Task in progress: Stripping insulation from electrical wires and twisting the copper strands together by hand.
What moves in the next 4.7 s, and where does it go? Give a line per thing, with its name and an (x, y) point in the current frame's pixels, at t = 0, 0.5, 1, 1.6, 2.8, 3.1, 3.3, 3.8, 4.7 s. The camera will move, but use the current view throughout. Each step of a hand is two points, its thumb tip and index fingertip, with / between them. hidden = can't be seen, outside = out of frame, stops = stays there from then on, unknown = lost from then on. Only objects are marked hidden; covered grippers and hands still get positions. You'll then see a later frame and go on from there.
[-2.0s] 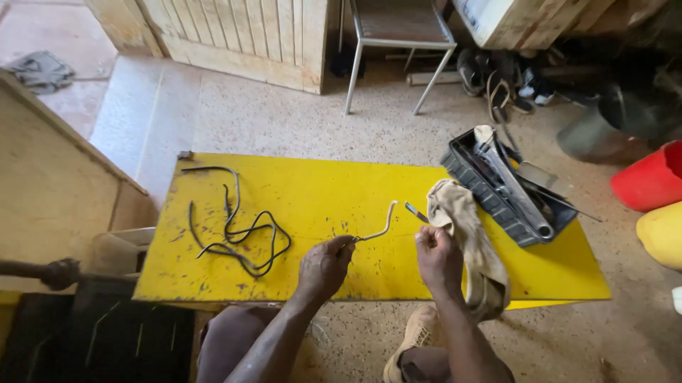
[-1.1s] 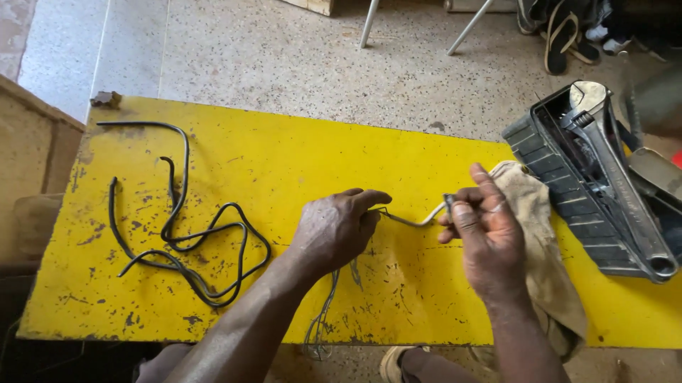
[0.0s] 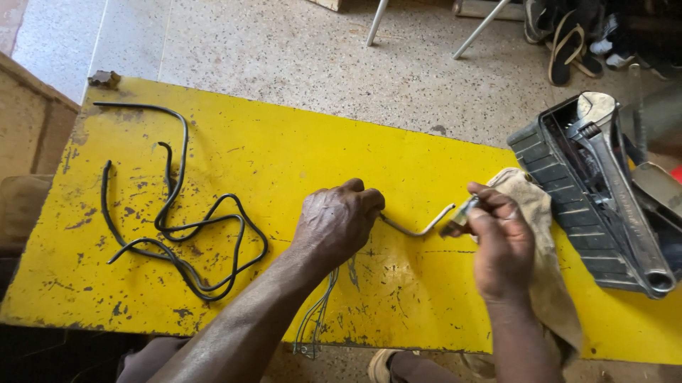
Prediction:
small metal cutter blade: (461, 214) (453, 252) (428, 223) (415, 220) (395, 228) (394, 222) stops
right hand: (474, 212)/(473, 189) (467, 241)/(459, 229) (447, 227)/(448, 210) (422, 230)/(425, 219) (398, 233)/(394, 222) (397, 226)/(393, 221) (396, 228)/(391, 222) (403, 233)/(395, 224) (397, 228)/(391, 217)

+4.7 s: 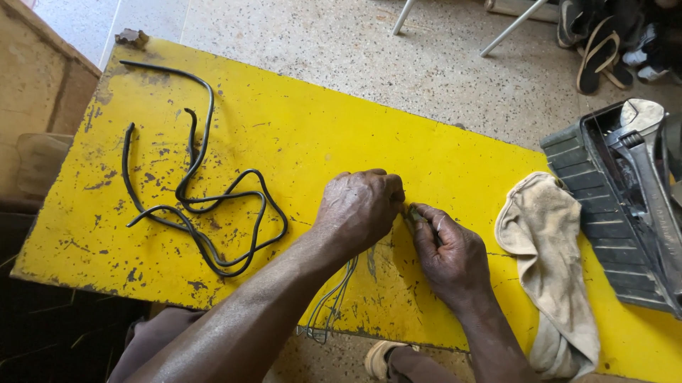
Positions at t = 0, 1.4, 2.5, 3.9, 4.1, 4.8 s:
white sheathed cable with exposed thin wires: (404, 213) (405, 210) (403, 210) (405, 216) (404, 212) (418, 201)
small metal cutter blade: (413, 214) (412, 212) (409, 214) (421, 238) (425, 244) (426, 242)
left hand: (394, 196)/(392, 206) (394, 194)/(391, 206) (394, 195)/(393, 205) (390, 199)/(398, 202) (388, 195)/(397, 197) (408, 190)/(409, 189)
right hand: (420, 221)/(414, 209) (417, 219)/(413, 211) (415, 223)/(409, 212) (426, 251)/(418, 233) (431, 259)/(422, 238) (431, 228)/(444, 202)

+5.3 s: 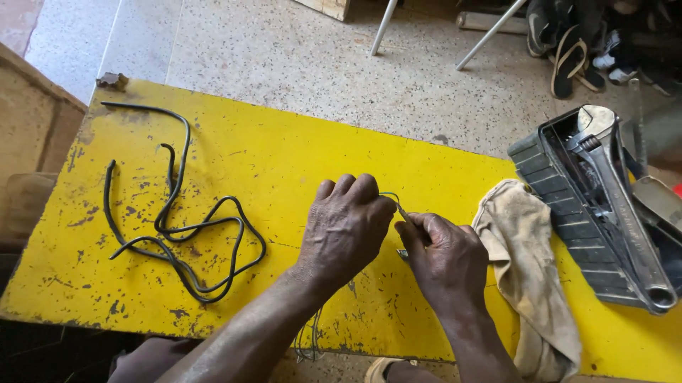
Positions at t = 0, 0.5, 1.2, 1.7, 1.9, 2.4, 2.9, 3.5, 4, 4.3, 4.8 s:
white sheathed cable with exposed thin wires: (401, 210) (398, 215) (391, 214) (392, 210) (393, 210) (401, 216) (400, 221) (389, 225) (367, 229) (358, 236) (341, 234)
left hand: (384, 213)/(385, 216) (394, 212)/(394, 211) (395, 209)/(395, 218) (392, 207)/(388, 214) (391, 212)/(392, 212) (395, 216)/(398, 210) (397, 218)/(401, 220) (401, 197)/(401, 212) (380, 184)/(375, 215) (384, 187)/(381, 210) (347, 162)/(358, 179)
right hand: (402, 224)/(407, 223) (396, 228)/(399, 227) (393, 225)/(396, 221) (392, 226)/(396, 216) (393, 229)/(398, 219) (411, 223)/(404, 228) (408, 217)/(388, 220) (411, 218)/(401, 219) (391, 230)/(389, 235) (370, 231)/(388, 262) (348, 243)/(370, 274)

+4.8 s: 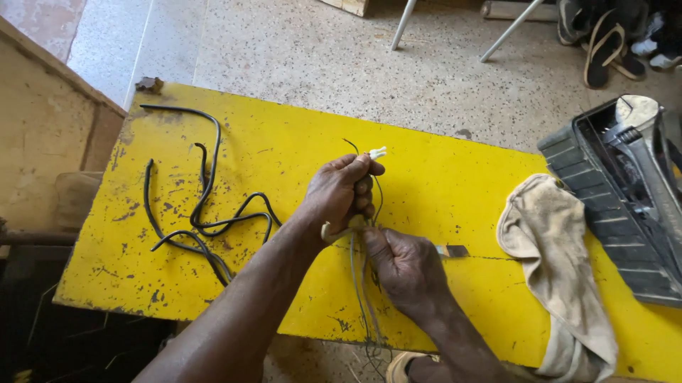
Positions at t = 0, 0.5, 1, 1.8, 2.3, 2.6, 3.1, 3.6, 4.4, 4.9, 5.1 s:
white sheathed cable with exposed thin wires: (360, 226) (367, 236) (386, 204) (386, 204) (390, 224) (398, 225) (399, 230) (402, 224) (400, 227) (396, 215) (404, 210)
small metal cutter blade: (450, 251) (450, 251) (450, 251) (450, 251) (450, 251) (447, 247) (453, 237) (447, 224) (403, 229) (414, 234) (428, 219)
left hand: (366, 154)/(376, 171) (375, 151)/(384, 174) (393, 180)/(383, 148) (393, 213)/(401, 199) (392, 218)/(393, 210) (395, 218)/(400, 211) (399, 223)/(404, 223) (399, 223)/(393, 230) (394, 221)/(394, 223) (388, 205)/(390, 209) (394, 205)/(394, 205)
right hand: (367, 234)/(389, 265) (360, 259)/(388, 294) (410, 223)/(436, 212) (412, 249)/(404, 245) (487, 240)/(479, 223) (446, 256)/(446, 250) (458, 245)/(455, 243) (456, 236)/(437, 219) (417, 237)/(413, 218) (422, 240)/(427, 232) (435, 231)/(435, 226)

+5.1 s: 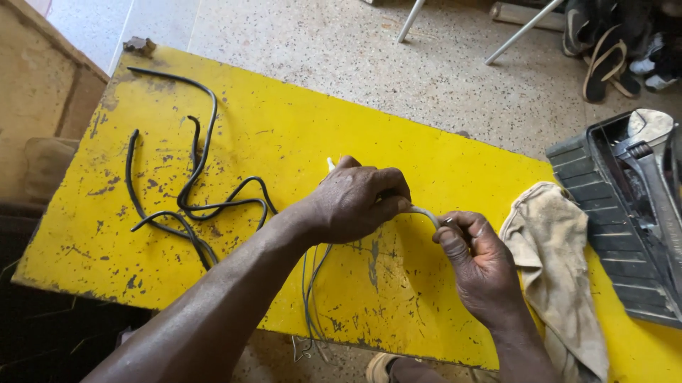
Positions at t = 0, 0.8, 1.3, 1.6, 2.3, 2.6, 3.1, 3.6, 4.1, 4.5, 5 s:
white sheathed cable with exposed thin wires: (412, 210) (421, 223) (426, 222) (433, 210) (454, 294) (426, 232) (409, 234) (406, 229) stops
small metal cutter blade: (448, 222) (455, 226) (464, 225) (486, 224) (459, 237) (480, 228) (444, 252) (448, 231) (418, 228) stops
left hand: (405, 203)/(403, 204) (419, 226)/(419, 228) (417, 225)/(427, 220) (428, 214)/(409, 223) (458, 300)/(439, 300) (420, 231)/(423, 225) (401, 221)/(400, 222) (404, 223)/(398, 225) (400, 218)/(402, 222) (405, 220)/(404, 220) (405, 220)/(402, 219)
right hand: (443, 234)/(443, 228) (446, 230)/(438, 242) (453, 228)/(441, 228) (473, 229)/(463, 215) (453, 242)/(448, 252) (467, 234)/(458, 233) (444, 257)/(438, 248) (452, 241)/(445, 229) (431, 234)/(428, 222) (424, 230)/(422, 224) (420, 233)/(416, 226)

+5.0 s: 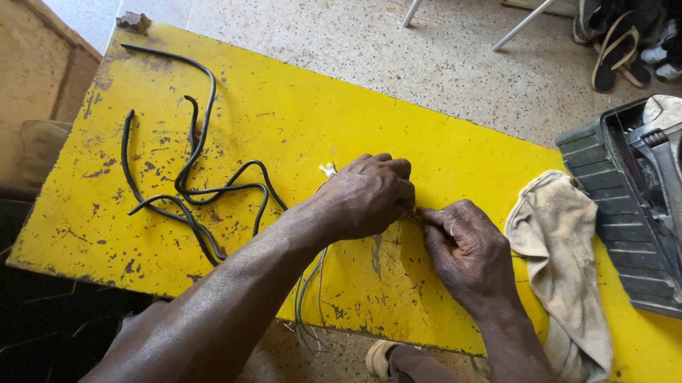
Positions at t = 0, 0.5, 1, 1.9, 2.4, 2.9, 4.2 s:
white sheathed cable with exposed thin wires: (412, 215) (412, 216) (408, 217) (407, 214) (419, 195) (450, 212) (406, 177)
small metal cutter blade: (421, 215) (422, 216) (423, 220) (444, 231) (435, 245) hidden (455, 272)
tangle of black cable: (197, 185) (197, 185) (197, 185) (197, 185) (197, 185) (197, 185) (159, 168)
left hand: (410, 209)/(406, 209) (410, 208)/(407, 212) (409, 207)/(406, 213) (402, 203)/(404, 207) (412, 196)/(409, 192) (437, 211)/(438, 208) (381, 182)/(377, 178)
right hand: (425, 223)/(421, 215) (428, 226)/(421, 218) (431, 231)/(424, 222) (449, 246)/(449, 229) (443, 249)/(444, 237) (445, 220)/(429, 242) (512, 299)/(502, 299)

